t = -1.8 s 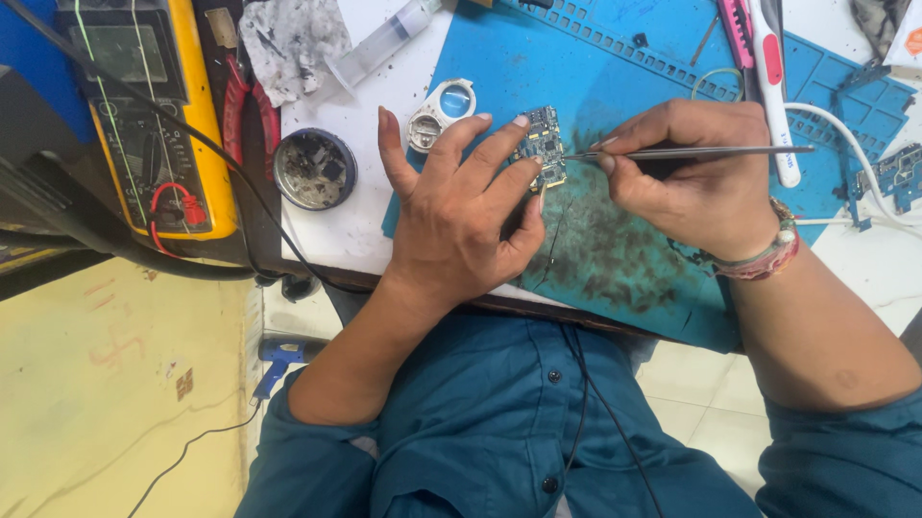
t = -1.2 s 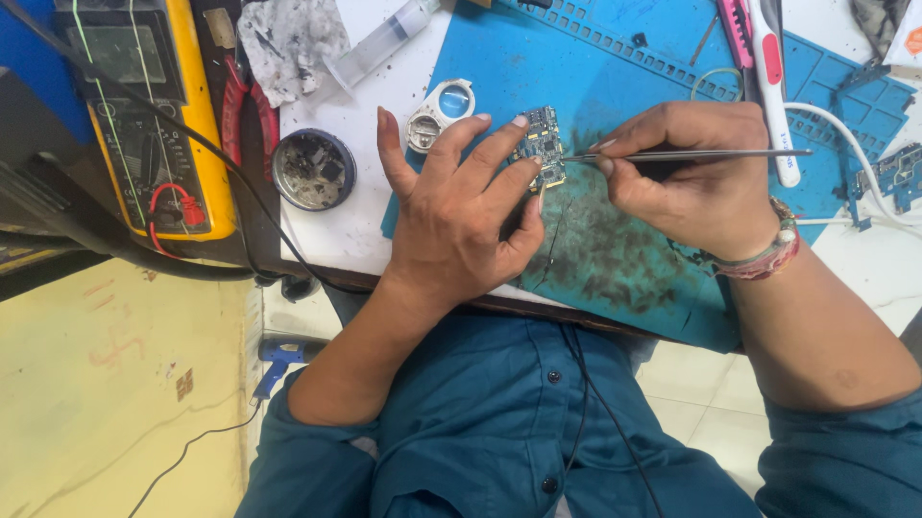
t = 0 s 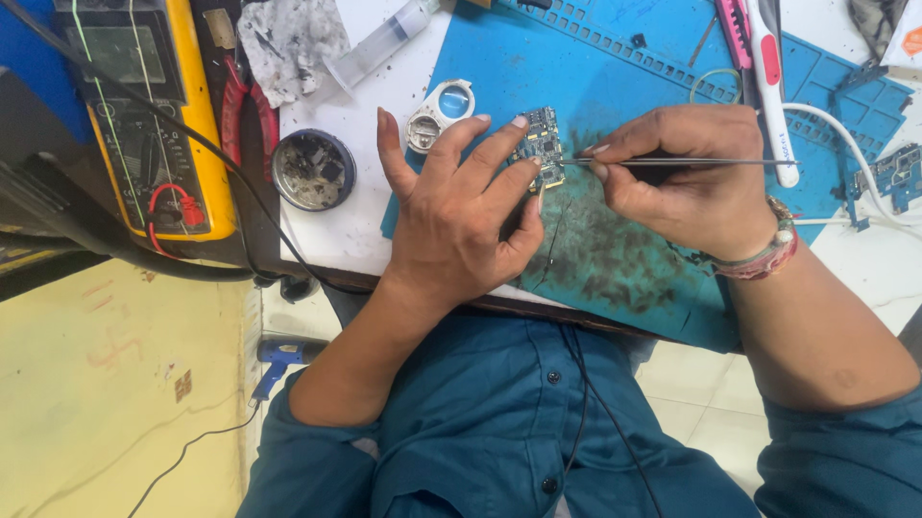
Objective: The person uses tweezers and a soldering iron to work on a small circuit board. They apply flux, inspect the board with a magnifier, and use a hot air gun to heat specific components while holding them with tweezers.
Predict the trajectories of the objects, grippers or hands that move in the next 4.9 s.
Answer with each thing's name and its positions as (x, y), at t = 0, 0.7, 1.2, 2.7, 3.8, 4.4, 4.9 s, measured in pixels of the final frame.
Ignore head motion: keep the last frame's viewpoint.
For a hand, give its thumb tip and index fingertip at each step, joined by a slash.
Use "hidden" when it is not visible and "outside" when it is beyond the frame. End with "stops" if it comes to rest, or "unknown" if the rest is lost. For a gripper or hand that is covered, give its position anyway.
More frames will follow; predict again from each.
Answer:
metal tweezers: (677, 161) (677, 164) (678, 163) (687, 154) (684, 141) (672, 149) (683, 171)
flux syringe: (379, 46) (379, 46) (379, 46) (379, 46) (379, 46) (386, 45) (467, 145)
right hand: (606, 167)/(607, 153) (602, 172)/(605, 157) (600, 172)/(604, 157) (606, 157)/(617, 150) (618, 132)/(632, 107) (606, 139)/(623, 117) (619, 163)/(629, 138)

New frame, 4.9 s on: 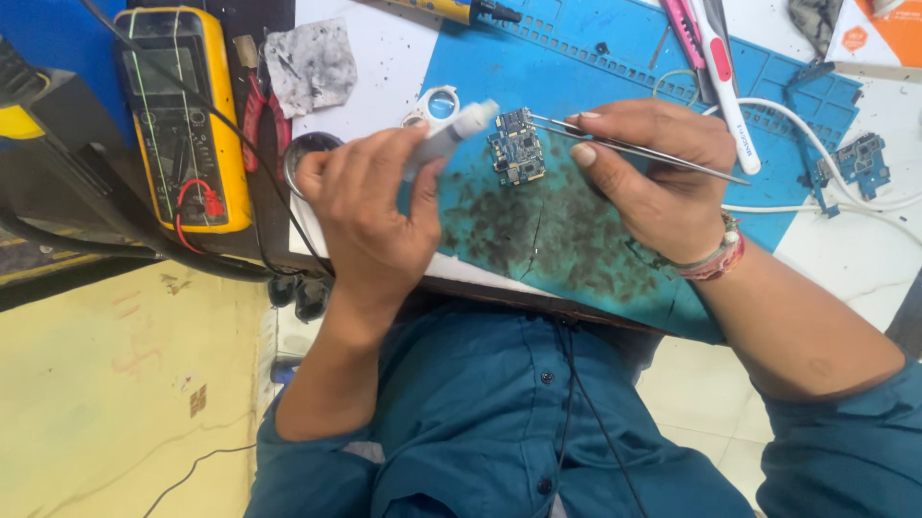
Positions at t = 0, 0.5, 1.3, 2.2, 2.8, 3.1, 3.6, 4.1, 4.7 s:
metal tweezers: (638, 150) (642, 152) (644, 155) (658, 137) (637, 148) (635, 150) (635, 150) (647, 132) (599, 138)
flux syringe: (444, 138) (464, 149) (467, 148) (429, 120) stops
black and yellow hot air gun: (58, 155) (58, 155) (58, 155) (58, 155) (58, 155) (58, 155) (58, 155) (58, 155) outside
left hand: (432, 159)/(419, 125) (456, 169)/(446, 138) (459, 170)/(449, 139) (505, 187)/(492, 144) (516, 195)/(503, 155) (516, 195)/(503, 156) (516, 196)/(503, 157) (505, 209)/(495, 171) (67, 201)/(31, 196)
right hand: (581, 147)/(586, 124) (587, 148)/(590, 130) (589, 149)/(594, 131) (595, 146)/(595, 130) (595, 163)/(595, 151) (592, 165)/(594, 154) (591, 164)/(593, 152) (595, 133)/(599, 122) (568, 138)/(554, 122)

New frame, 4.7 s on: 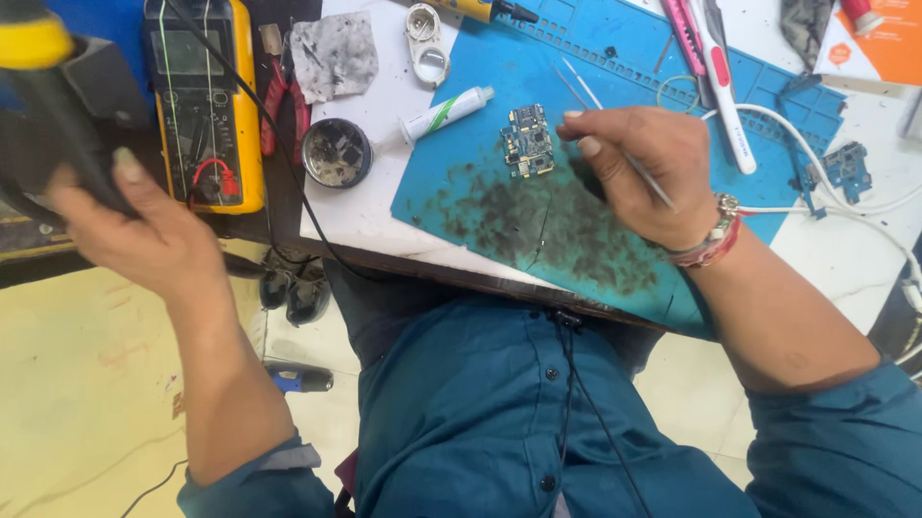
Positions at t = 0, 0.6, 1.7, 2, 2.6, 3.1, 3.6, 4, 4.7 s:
metal tweezers: (617, 137) (605, 145) (585, 141) (691, 125) (647, 179) stops
small circuit board: (529, 140) (529, 140) (536, 150) (545, 153) stops
black and yellow hot air gun: (58, 108) (615, 143) (371, 96) (389, 140) (441, 64) (464, 23) (460, 41) stops
left hand: (119, 164)/(84, 159) (551, 292)/(546, 256) (409, 55)/(395, 77) (449, 102)/(433, 133) (501, 40)/(472, 76) (512, 44)/(483, 79) (512, 51)/(484, 86) (519, 56)/(487, 90) (522, 51)/(490, 85)
right hand: (588, 136)/(576, 121) (576, 190)/(565, 164) (542, 187)/(566, 132) (656, 121)/(658, 91) (604, 163)/(608, 144) (601, 170)/(607, 154) stops

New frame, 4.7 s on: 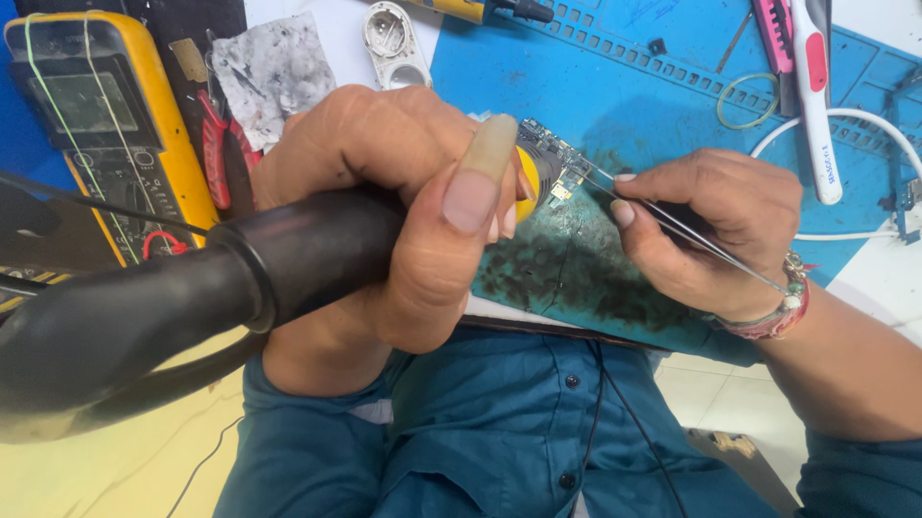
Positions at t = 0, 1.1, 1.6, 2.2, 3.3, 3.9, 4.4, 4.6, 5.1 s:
metal tweezers: (681, 229) (695, 201) (710, 190) (687, 193) (681, 207) stops
black and yellow hot air gun: (367, 239) (320, 240) (334, 243) (340, 211) (343, 204) (345, 206) (348, 204) stops
left hand: (485, 182)/(440, 226) (404, 167)/(395, 208) (407, 182)/(399, 201) (415, 139)/(407, 180) (422, 129)/(407, 179) (426, 129)/(410, 179) (430, 126)/(413, 176) (431, 130)/(414, 179) (436, 133)/(418, 183)
right hand: (619, 200)/(631, 184) (626, 182)/(641, 156) (642, 163)/(656, 146) (633, 182)/(640, 168) (621, 191)/(635, 181) (614, 195)/(632, 180) (619, 194)/(633, 183) stops

